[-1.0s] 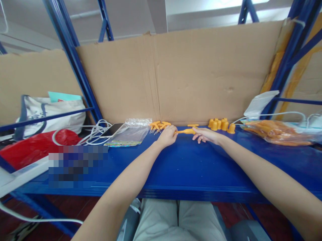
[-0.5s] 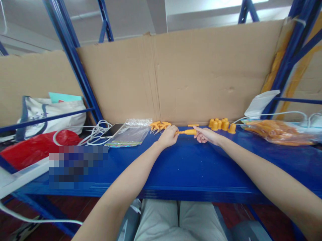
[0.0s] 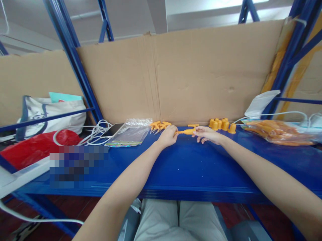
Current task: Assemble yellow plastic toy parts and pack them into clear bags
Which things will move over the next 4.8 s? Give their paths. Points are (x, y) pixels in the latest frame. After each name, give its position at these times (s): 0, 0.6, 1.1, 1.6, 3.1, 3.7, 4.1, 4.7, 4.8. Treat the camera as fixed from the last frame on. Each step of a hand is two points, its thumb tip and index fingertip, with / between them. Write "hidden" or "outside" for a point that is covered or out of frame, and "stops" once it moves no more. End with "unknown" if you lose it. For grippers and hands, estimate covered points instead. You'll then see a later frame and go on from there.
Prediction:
yellow corkscrew with sleeve: (187, 132) (187, 131) (194, 126) (191, 129) stops
yellow T-handle corkscrew: hidden hidden hidden (170, 129) (172, 131) (180, 134) (182, 136) (182, 139) (181, 138)
left hand: (176, 134)/(178, 133) (177, 134)/(178, 133) (172, 135)/(174, 128) (171, 135)/(169, 133) (170, 131)/(168, 131) (182, 138)/(183, 136) (182, 140)/(187, 138) (185, 138)/(183, 137) (181, 137)/(180, 137)
right hand: (190, 132)/(190, 131) (191, 126)/(193, 135) (196, 123)/(199, 124) (194, 133)/(196, 130) (195, 136)/(193, 133) stops

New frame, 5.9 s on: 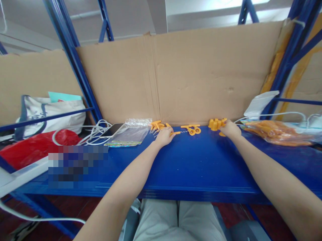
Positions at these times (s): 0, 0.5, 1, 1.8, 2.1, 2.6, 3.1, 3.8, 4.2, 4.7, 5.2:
yellow plastic sleeve: (223, 133) (206, 130) (196, 132) (190, 132) stops
left hand: (174, 134)/(173, 134) (174, 133)/(175, 132) (175, 133)/(175, 133) (178, 132)/(178, 132) stops
right hand: (220, 127)/(222, 124) (204, 134)/(202, 130) (195, 134)/(194, 131) (190, 134)/(188, 128) (191, 130)/(192, 128) (191, 127)/(193, 132) (191, 130)/(191, 131) (191, 132)/(189, 129) (191, 131)/(191, 134) (191, 125)/(194, 136) (191, 125)/(194, 135)

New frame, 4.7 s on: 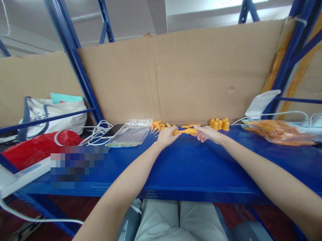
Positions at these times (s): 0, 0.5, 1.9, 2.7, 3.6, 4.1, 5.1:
yellow T-handle corkscrew: (179, 132) (179, 132) (195, 125) stops
yellow plastic sleeve: (191, 131) (191, 131) (198, 130) hidden hidden (200, 130) (200, 130)
yellow T-handle corkscrew: hidden hidden (169, 129) (169, 129) (168, 129) (173, 138) (177, 140)
left hand: (179, 133)/(177, 130) (179, 133)/(177, 130) (171, 136)/(170, 134) (164, 134)/(167, 132) (165, 130)/(166, 127) (173, 139)/(174, 135) (175, 139)/(183, 137)
right hand: (192, 125)/(194, 136) (192, 125)/(194, 135) (198, 132)/(195, 130) (193, 133)/(192, 134) (193, 135)/(190, 133) (201, 126)/(197, 124) (221, 130)/(221, 126)

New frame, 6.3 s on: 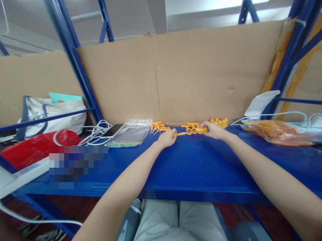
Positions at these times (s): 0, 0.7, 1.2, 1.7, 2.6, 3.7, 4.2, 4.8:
yellow plastic sleeve: (202, 130) (198, 132) (192, 132) (189, 132) stops
right hand: (204, 132)/(201, 128) (200, 134)/(197, 130) (192, 134)/(189, 132) (191, 130)/(193, 131) (190, 132)/(192, 134) (191, 127)/(195, 136) (192, 124)/(194, 136) (189, 128)/(191, 134)

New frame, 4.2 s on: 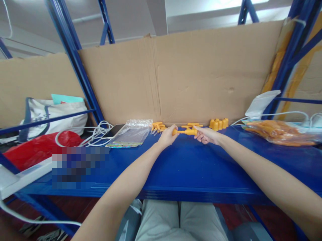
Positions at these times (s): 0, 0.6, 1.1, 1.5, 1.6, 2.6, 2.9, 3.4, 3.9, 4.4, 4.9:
yellow T-handle corkscrew: (179, 133) (178, 131) (178, 131) (177, 130) (177, 130) (191, 119) (195, 123) stops
yellow plastic sleeve: (191, 133) (189, 131) (189, 131) (188, 130) (188, 130) (203, 119) (202, 124) (201, 127) (201, 128) hidden hidden
left hand: (178, 134)/(178, 131) (177, 133)/(177, 130) (177, 133)/(176, 129) (175, 132)/(175, 129) (175, 132)/(175, 129) (170, 135)/(168, 130) (170, 136)/(168, 134) (167, 133)/(166, 130) (164, 135)/(165, 130) (163, 133)/(165, 132) (167, 124)/(169, 125)
right hand: (192, 125)/(194, 136) (189, 129)/(191, 134) (189, 127)/(191, 133) (188, 130)/(190, 132) (188, 129)/(190, 133) (200, 122)/(202, 117) (202, 127)/(201, 122) (201, 128)/(197, 127) (201, 132)/(199, 130) stops

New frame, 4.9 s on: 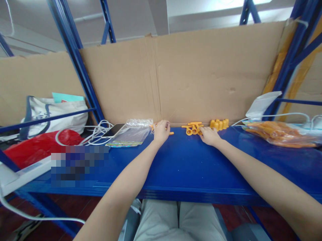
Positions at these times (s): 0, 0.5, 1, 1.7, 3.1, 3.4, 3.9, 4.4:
yellow T-handle corkscrew: (170, 133) (170, 135) (168, 136) (172, 134) (177, 138) stops
yellow plastic sleeve: (220, 125) (220, 125) (220, 125) (220, 125) (219, 125) (217, 130) stops
left hand: (167, 124)/(170, 125) (167, 122)/(169, 121) (168, 124)/(168, 121) (176, 128)/(174, 136) (176, 138)/(175, 135) (175, 139)/(174, 135) (175, 139)/(175, 135) (173, 138)/(172, 134)
right hand: (201, 134)/(199, 130) (201, 134)/(199, 130) (200, 134)/(199, 130) (201, 134)/(199, 130) (218, 125)/(218, 125) (216, 125)/(217, 125) (214, 132)/(217, 133) (211, 131)/(215, 132)

